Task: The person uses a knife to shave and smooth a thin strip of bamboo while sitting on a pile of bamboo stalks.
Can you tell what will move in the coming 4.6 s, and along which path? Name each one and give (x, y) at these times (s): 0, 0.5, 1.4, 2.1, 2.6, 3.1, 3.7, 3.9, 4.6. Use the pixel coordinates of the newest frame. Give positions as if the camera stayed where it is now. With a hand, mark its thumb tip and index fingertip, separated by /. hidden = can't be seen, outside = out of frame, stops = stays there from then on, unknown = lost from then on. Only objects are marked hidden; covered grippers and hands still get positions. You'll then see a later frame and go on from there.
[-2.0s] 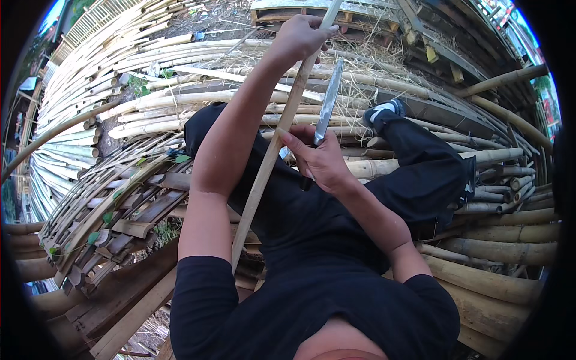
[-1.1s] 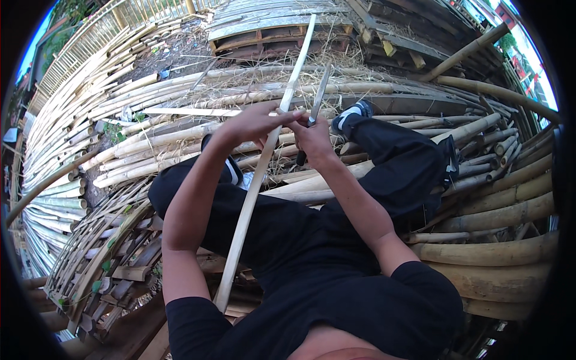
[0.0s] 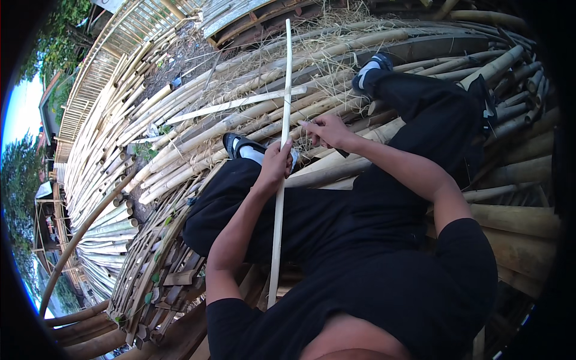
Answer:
thin bamboo strip: (285, 137) (297, 137) (287, 119) (288, 120) (283, 119) (287, 118) (292, 114) (301, 114) (300, 125)
black-handled knife: (317, 131) (315, 111) (298, 126) (296, 136) (319, 83) (307, 103) (316, 80) (313, 85) (317, 76)
left hand: (291, 139)/(291, 152) (304, 145)/(309, 155) (292, 142)/(290, 160) (286, 145)/(286, 154) (282, 148)/(283, 161) (285, 150)/(283, 162) (287, 155)/(283, 163) (291, 156)/(287, 163) (294, 168)/(290, 177)
right hand: (303, 124)/(310, 136) (303, 111)/(306, 120) (300, 132)/(309, 133) (299, 138)/(309, 133) (318, 90)/(329, 93) (314, 107)/(317, 108) (329, 88)/(333, 88) (328, 90)/(332, 88) (331, 75)/(332, 70)

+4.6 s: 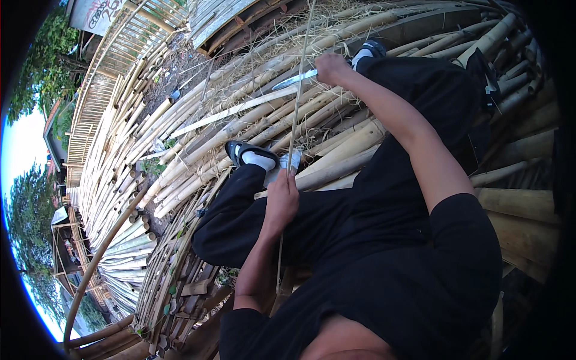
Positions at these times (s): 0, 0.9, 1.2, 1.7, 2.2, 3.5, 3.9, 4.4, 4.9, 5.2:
thin bamboo strip: (294, 129) (300, 117) (309, 120) (267, 136) (229, 137) (289, 133) (281, 129) (284, 128) (287, 133) (286, 134)
black-handled knife: (308, 75) (327, 33) (340, 28) (369, 30) (326, 76) (310, 86) (295, 101) (300, 89) (305, 110) (300, 106)
left hand: (293, 173)/(291, 182) (294, 202)/(293, 208) (299, 222)/(298, 231) (280, 217)/(288, 228) (237, 176)/(246, 183) (292, 159)/(296, 172) (285, 161)/(291, 172) (288, 165)/(293, 176) stops
right hand: (321, 71)/(323, 66) (342, 42)/(345, 38) (354, 33)/(357, 29) (376, 37)/(381, 39) (331, 82)/(340, 77) (314, 84)/(319, 83) (300, 104)/(313, 107) (304, 94)/(313, 96) (313, 111)/(322, 107) (303, 108)/(310, 109)

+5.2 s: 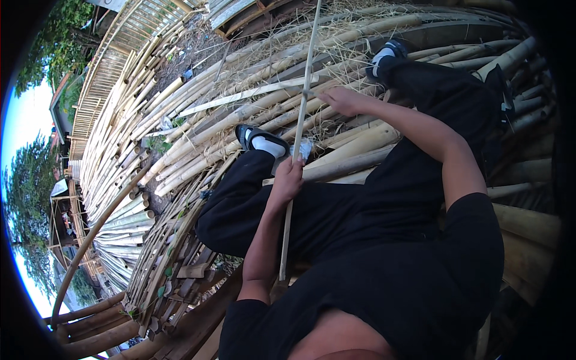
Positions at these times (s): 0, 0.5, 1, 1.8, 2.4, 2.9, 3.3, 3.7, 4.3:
thin bamboo strip: (301, 121) (303, 125) (301, 123) (301, 122) (304, 123) (301, 120) (285, 116) (295, 113) (307, 111)
black-handled knife: (317, 94) (324, 85) (324, 80) (320, 90) (316, 115) (357, 63) (300, 130) (307, 115) (324, 83)
left hand: (300, 156)/(303, 168) (302, 158)/(305, 170) (300, 160)/(303, 172) (300, 156)/(302, 168) (303, 159)/(305, 170) (303, 152)/(305, 162) (304, 151)/(294, 156) (316, 156)/(303, 157) (317, 162)/(305, 162)
right hand: (320, 98)/(327, 100) (326, 88)/(333, 97) (332, 86)/(341, 86) (320, 97)/(332, 103) (332, 118)/(336, 116) (360, 72)/(367, 73) (313, 135)/(321, 132) (321, 118)/(324, 114) (341, 87)/(344, 83)

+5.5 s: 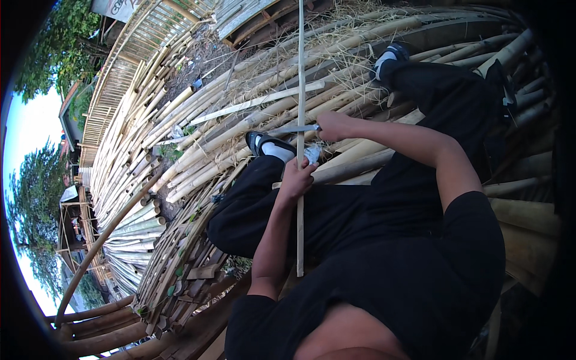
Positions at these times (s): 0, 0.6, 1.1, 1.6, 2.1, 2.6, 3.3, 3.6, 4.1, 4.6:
thin bamboo strip: (301, 119) (309, 129) (309, 130) (300, 120) (312, 122) (314, 141) (297, 125) (298, 123) (292, 119) (285, 110)
black-handled knife: (309, 128) (326, 94) (324, 103) (350, 79) (314, 93) (324, 123) (306, 144) (311, 138) (370, 49) (302, 122)
left hand: (317, 164)/(305, 167) (322, 174)/(309, 175) (321, 171)/(308, 173) (312, 152)/(304, 163) (321, 150)/(317, 160) (321, 151)/(322, 164) (305, 148)/(303, 155) (305, 150)/(301, 153) (304, 157)/(300, 158) (304, 146)/(301, 149)
right hand: (322, 133)/(328, 131) (327, 109)/(333, 115) (334, 98)/(337, 95) (352, 90)/(360, 90) (307, 111)/(318, 114) (328, 130)/(338, 129) (315, 147)/(328, 143) (319, 139)/(329, 134) (372, 53)/(378, 62) (308, 128)/(319, 128)

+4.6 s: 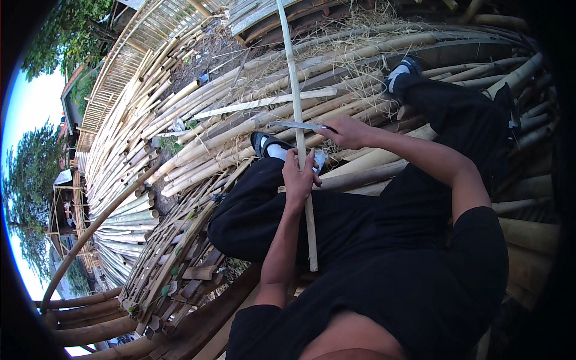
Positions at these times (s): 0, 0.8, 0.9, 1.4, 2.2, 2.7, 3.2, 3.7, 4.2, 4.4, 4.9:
thin bamboo strip: (298, 112) (322, 105) (324, 102) (308, 99) (308, 105) (319, 107) (314, 102) (322, 115) (336, 117) (335, 118) (335, 123)
black-handled knife: (313, 127) (333, 81) (335, 79) (319, 132) (319, 158) (342, 109) (324, 123) (340, 79) (356, 71) (341, 106) (365, 74)
left hand: (314, 152)/(310, 154) (326, 178)/(334, 185) (321, 173)/(326, 183) (313, 160)/(316, 171) (313, 161)/(313, 169) (316, 170)/(316, 181) (312, 165)/(312, 176) (317, 189)/(313, 199) (321, 192)/(317, 201) (319, 196)/(316, 204) (317, 198)/(311, 209)
right hand: (320, 134)/(329, 134) (323, 88)/(330, 101) (325, 86)/(332, 98) (328, 142)/(337, 138) (335, 161)/(341, 156) (353, 118)/(357, 116) (342, 131)/(347, 127) (354, 90)/(357, 89) (364, 82)/(367, 80) (356, 113)/(360, 113) (375, 86)/(378, 84)

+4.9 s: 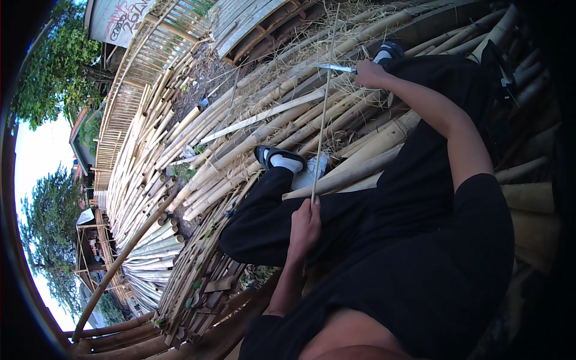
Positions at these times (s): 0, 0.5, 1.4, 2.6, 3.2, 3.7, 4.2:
thin bamboo strip: (322, 124) (320, 122) (287, 108) outside (247, 10) (242, 23) (250, 33)
black-handled knife: (347, 69) (355, 9) (355, 2) outside outside outside outside
left hand: (318, 200)/(314, 211) (314, 218)/(312, 228) (296, 215)/(300, 227) (169, 105)/(126, 90) (247, 50)/(241, 58) (238, 56)/(228, 59) (254, 44)/(240, 51)
right hand: (358, 78)/(362, 76) (368, 11)/(373, 8) (368, 12)/(370, 11) outside outside outside outside/(270, 7)

